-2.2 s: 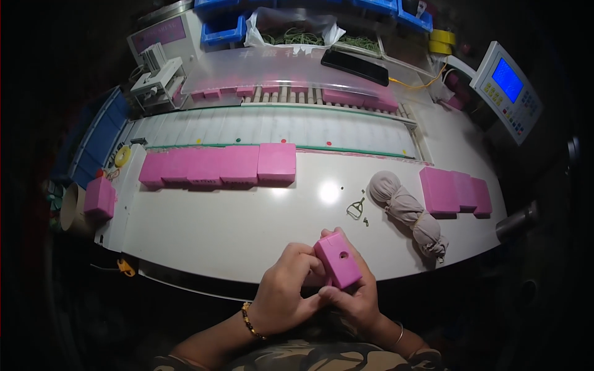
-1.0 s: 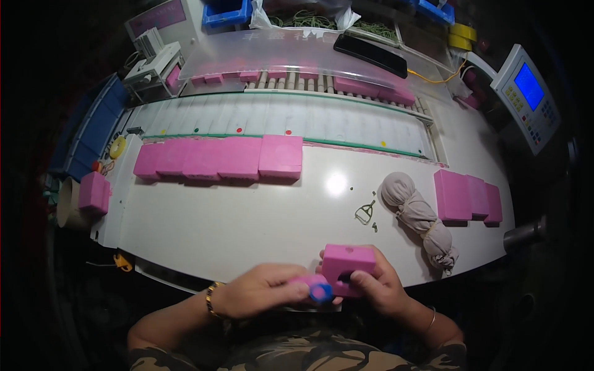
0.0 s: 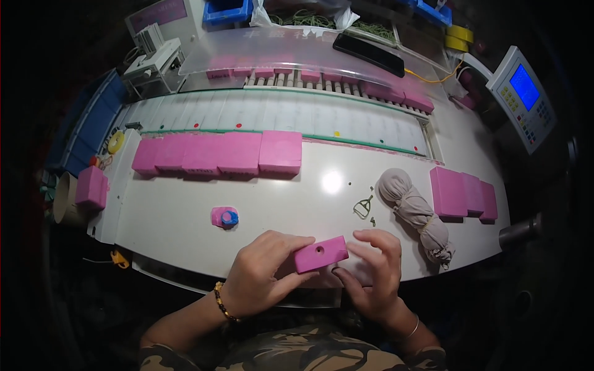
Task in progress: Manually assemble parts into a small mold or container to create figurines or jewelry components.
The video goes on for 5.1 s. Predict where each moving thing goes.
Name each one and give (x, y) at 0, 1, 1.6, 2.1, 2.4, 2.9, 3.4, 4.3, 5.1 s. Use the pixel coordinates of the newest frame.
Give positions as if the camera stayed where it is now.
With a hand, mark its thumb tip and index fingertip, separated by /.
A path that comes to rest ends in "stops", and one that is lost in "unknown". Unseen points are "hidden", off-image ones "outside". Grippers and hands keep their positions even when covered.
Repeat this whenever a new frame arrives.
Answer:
pink rubber block mold: (321, 255) (319, 258) (316, 255) (318, 259) (320, 260) (319, 259) (320, 257) (317, 240) (308, 225)
pink and blue ring-shaped mold insert: hidden hidden (322, 267) (325, 276) (325, 279) (328, 285) (374, 244) (345, 205) (345, 205)
green wax ring casting: hidden hidden (323, 266) (327, 278) (326, 280) (322, 294) (370, 249) (345, 203) (345, 203)
knotted cloth powder bag: (415, 212) (415, 212) (415, 212) (415, 212) (415, 212) (415, 212) (415, 212) (402, 200) (345, 250)
left hand: (308, 273)/(312, 239) (305, 238)/(316, 239) (295, 226)/(306, 218) (319, 295)/(317, 221) (325, 306)/(322, 218) (324, 306)/(324, 228) (326, 303)/(323, 224) (320, 288)/(313, 195) (318, 282)/(309, 194)
right hand: (341, 269)/(352, 238) (330, 272)/(335, 275) (336, 282)/(341, 288) (335, 305)/(334, 309) (343, 310)/(347, 298) (331, 302)/(338, 278) (378, 249)/(387, 233) (408, 220)/(404, 180) (346, 266)/(320, 248)

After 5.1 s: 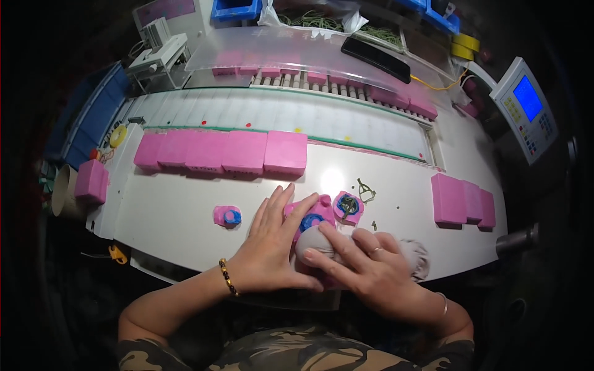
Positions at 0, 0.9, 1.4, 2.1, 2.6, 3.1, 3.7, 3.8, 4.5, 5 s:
pink rubber block mold: (311, 227) (321, 268) (321, 271) (321, 271) (321, 271) (322, 269) (306, 243) (311, 244) (315, 254) (316, 260)
small pink and blue mold plug: (227, 216) (227, 216) (242, 213) (416, 198) (402, 204) (400, 224) (351, 262) (343, 264) (335, 266) hidden
knotted cloth powder bag: (348, 253) (412, 236) stops
left hand: (318, 284)/(312, 197) (304, 300)/(321, 294) (227, 246)/(220, 242) (259, 247)/(256, 236) (255, 245)/(254, 238) (314, 299)/(320, 263) (267, 220)/(298, 231) (274, 225)/(301, 237) (300, 255)/(306, 251) (296, 249)/(302, 253)
right hand: (347, 269)/(323, 250) (299, 222)/(289, 200) (250, 222)/(245, 206) (407, 210)/(410, 207) (414, 209)/(416, 203) (405, 231)/(403, 220) (360, 270)/(358, 255) (352, 271)/(349, 258) (324, 277)/(341, 244) (319, 277)/(340, 260)

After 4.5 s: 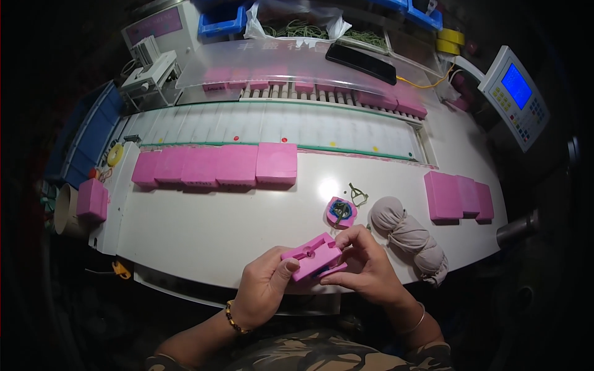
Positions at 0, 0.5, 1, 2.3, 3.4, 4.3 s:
pink rubber block mold: (311, 260) (313, 265) (310, 260) (315, 261) (297, 268) (316, 287)
small pink and blue mold plug: (331, 270) hidden hidden (316, 268) hidden hidden
left hand: (295, 261)/(302, 257) (291, 255)/(299, 260) (290, 230)/(298, 239) (298, 270)/(297, 248) (313, 290)/(293, 243) (311, 300)/(313, 262)
right hand: (322, 282)/(337, 248) (318, 281)/(337, 264) (312, 283)/(331, 274) (322, 280)/(320, 244) (313, 260)/(319, 263) (324, 276)/(326, 260)

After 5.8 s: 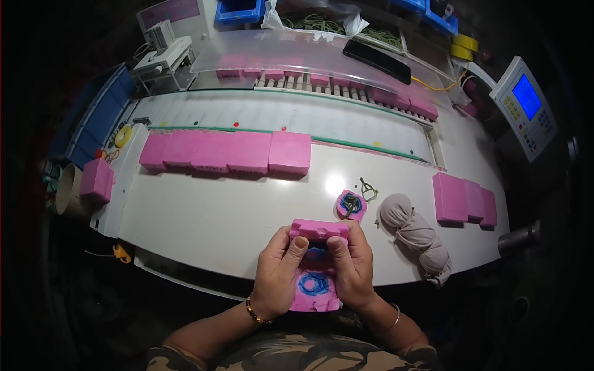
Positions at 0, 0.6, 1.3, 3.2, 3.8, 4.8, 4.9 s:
pink rubber block mold: (316, 262) (310, 274) (247, 223) stops
small pink and blue mold plug: (316, 252) (311, 265) hidden hidden hidden hidden hidden
pink and blue ring-shaped mold insert: (351, 205) (351, 205) (347, 205) (340, 249) (327, 253) (328, 255) (326, 247)
green wax ring casting: (351, 203) (351, 203) (347, 204) (324, 243) (334, 255) (366, 231) (364, 232)
left hand: (299, 235)/(313, 230) (294, 250)/(305, 242) (260, 248)/(252, 217) (309, 243)/(307, 237) (325, 255)/(321, 249) (320, 249)/(320, 240) (320, 242)/(324, 228)
right hand: (327, 241)/(324, 234) (336, 248)/(323, 242) (353, 222)/(351, 206) (376, 235)/(366, 231) (336, 255)/(335, 240) (366, 227)/(364, 220) (364, 226)/(363, 218)

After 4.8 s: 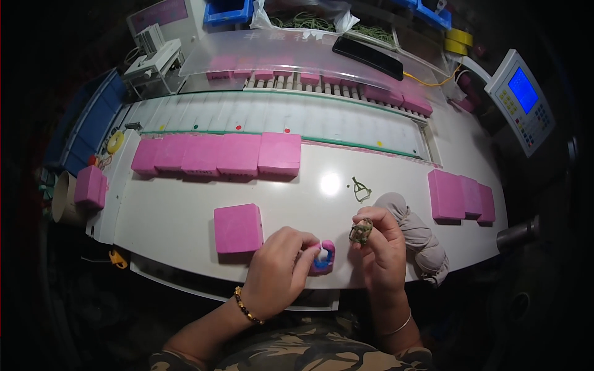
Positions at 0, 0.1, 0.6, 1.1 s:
green wax ring casting: (360, 232) (357, 233) (341, 234) (344, 230)
left hand: (313, 250)/(313, 241) (313, 244)/(316, 230) (319, 240)/(319, 231) (324, 241)/(325, 237)
right hand: (360, 227)/(358, 220) (358, 226)/(356, 218) (359, 231)/(357, 209) (344, 242)/(341, 234)

